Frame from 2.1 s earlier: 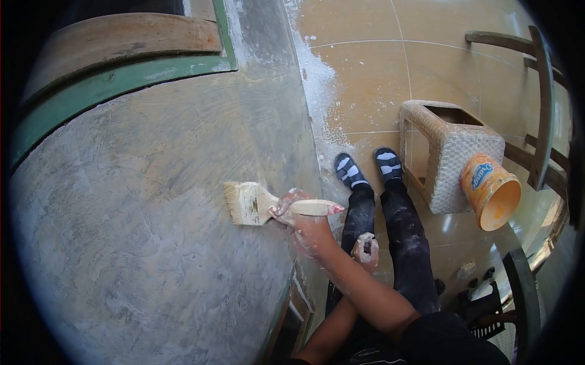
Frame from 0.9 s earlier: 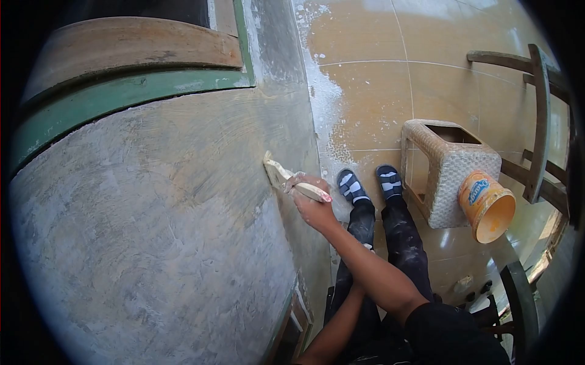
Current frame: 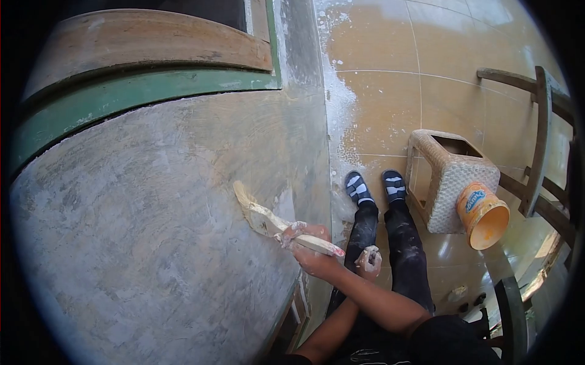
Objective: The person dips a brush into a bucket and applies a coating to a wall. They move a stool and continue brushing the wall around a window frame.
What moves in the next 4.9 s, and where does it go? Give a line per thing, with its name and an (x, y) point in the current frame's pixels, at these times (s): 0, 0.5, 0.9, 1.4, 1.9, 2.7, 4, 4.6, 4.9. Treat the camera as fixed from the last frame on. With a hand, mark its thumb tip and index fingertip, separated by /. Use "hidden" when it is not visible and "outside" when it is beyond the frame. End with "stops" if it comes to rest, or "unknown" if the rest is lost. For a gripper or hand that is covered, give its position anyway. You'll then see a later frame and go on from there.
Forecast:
wide paintbrush with pale handle: (277, 226) (311, 153) (281, 193) (274, 149) (304, 97) (311, 203) (301, 227) (318, 185) (298, 211)
right hand: (288, 241)/(286, 240) (308, 177)/(304, 173) (296, 209)/(296, 205) (290, 156)/(290, 154) (308, 107)/(306, 104) (317, 212)/(317, 211) (309, 238)/(306, 238) (322, 193)/(321, 193) (303, 223)/(308, 222)

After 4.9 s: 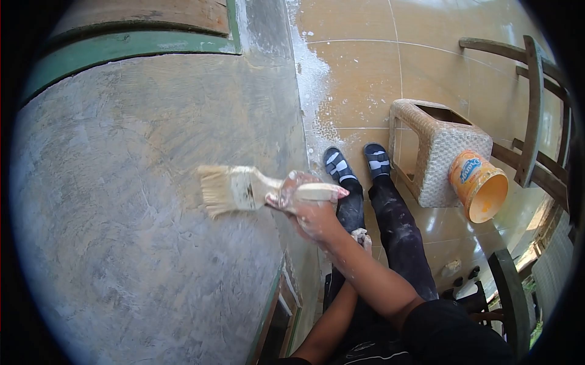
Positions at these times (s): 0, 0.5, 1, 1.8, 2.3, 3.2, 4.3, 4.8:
wide paintbrush with pale handle: (265, 191) (278, 165) (452, 330) (495, 211) (501, 204) (414, 256) (271, 258) (283, 204)
left hand: (369, 237)/(365, 234) (356, 254)/(352, 253) (336, 330)/(332, 326) (362, 330)/(360, 328) (368, 338)/(366, 336) (389, 313)/(388, 308) (366, 303)/(366, 294) (367, 305)/(367, 300)
right hand: (273, 206)/(279, 203) (283, 173)/(289, 163) (449, 339)/(456, 319) (493, 216)/(495, 210) (499, 208)/(501, 202) (427, 263)/(416, 240) (284, 267)/(275, 266) (290, 209)/(286, 203)

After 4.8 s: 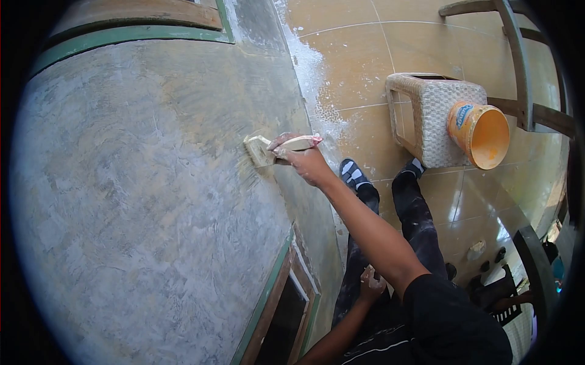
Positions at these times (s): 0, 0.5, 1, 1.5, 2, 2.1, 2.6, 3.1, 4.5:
wide paintbrush with pale handle: (274, 149) (257, 203) (268, 149) (272, 139) (280, 195) (282, 211) (296, 175) (300, 168) (292, 143)
left hand: (383, 274)/(381, 269) (385, 280)/(380, 270) (384, 277)/(379, 266) (383, 281)/(383, 266) (360, 245)/(355, 238) (363, 240)/(358, 233) (336, 228)/(333, 224) (313, 230)/(314, 222) (255, 299)/(254, 296)
right hand: (281, 153)/(277, 148) (270, 216)/(259, 213) (271, 162)/(265, 160) (281, 151)/(274, 149) (289, 202)/(287, 202) (290, 217)/(290, 216) (305, 181)/(301, 180) (305, 175)/(302, 174) (297, 148)/(295, 147)

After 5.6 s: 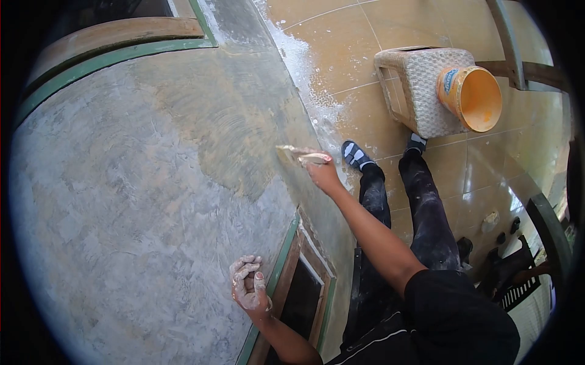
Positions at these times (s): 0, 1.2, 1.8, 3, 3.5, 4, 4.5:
wide paintbrush with pale handle: (301, 154) (308, 211) (303, 229) (305, 222) (315, 199) (316, 192) (305, 222)
right hand: (296, 168)/(289, 163) (314, 217)/(311, 216) (307, 236)/(310, 235) (312, 230)/(310, 228) (320, 211)/(317, 209) (319, 197)/(315, 190) (312, 227)/(308, 222)

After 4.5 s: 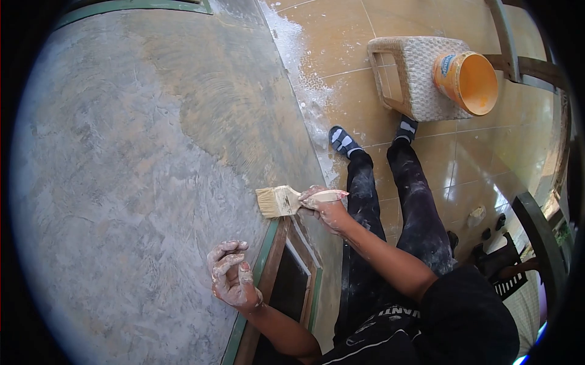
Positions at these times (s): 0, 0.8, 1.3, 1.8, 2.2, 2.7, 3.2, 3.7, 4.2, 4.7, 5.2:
wide paintbrush with pale handle: (295, 200) (299, 171) (285, 173) (296, 213) (301, 210) (309, 165) (295, 161) (282, 153) (269, 152) (275, 196) (331, 230)
left hand: (245, 263)/(241, 258) (245, 260)/(242, 257) (246, 260)/(241, 256) (246, 261)/(242, 257) (245, 263)/(241, 258) (245, 264)/(241, 260) (246, 263)/(241, 259) (247, 264)/(242, 259) (247, 262)/(242, 257) (247, 264)/(243, 259) (351, 281)/(353, 278)
right hand: (303, 206)/(298, 200) (302, 188)/(297, 185) (292, 187)/(284, 181) (305, 218)/(303, 218) (309, 211)/(306, 210) (308, 183)/(304, 180) (298, 175)/(294, 174) (289, 167)/(286, 167) (282, 164)/(277, 164) (289, 204)/(288, 208) (352, 237)/(348, 229)

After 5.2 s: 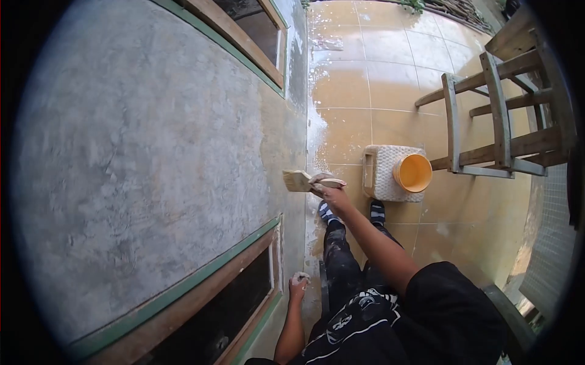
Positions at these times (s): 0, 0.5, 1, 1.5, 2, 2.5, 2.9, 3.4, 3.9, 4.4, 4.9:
wide paintbrush with pale handle: (310, 182) (456, 241) (449, 236) (463, 263) (455, 219) (451, 180) (417, 166) (427, 166) (477, 157) (320, 91) (281, 84)
left hand: (306, 278)/(308, 277) (331, 306)/(332, 304) (333, 315)/(333, 312) (364, 337)/(364, 334) (307, 313)/(304, 309) (301, 276)/(300, 270) (305, 262)/(305, 257) (329, 234)/(330, 228) (258, 252)/(255, 245) (140, 171)/(139, 158) (186, 140)/(188, 130)
right hand: (315, 187)/(315, 183) (452, 237)/(452, 234) (445, 240)/(446, 235) (466, 253)/(463, 253) (459, 219)/(457, 211) (452, 186)/(452, 177) (417, 170)/(416, 166) (431, 171)/(430, 165) (489, 170)/(482, 154) (327, 91)/(321, 87) (280, 85)/(279, 82)

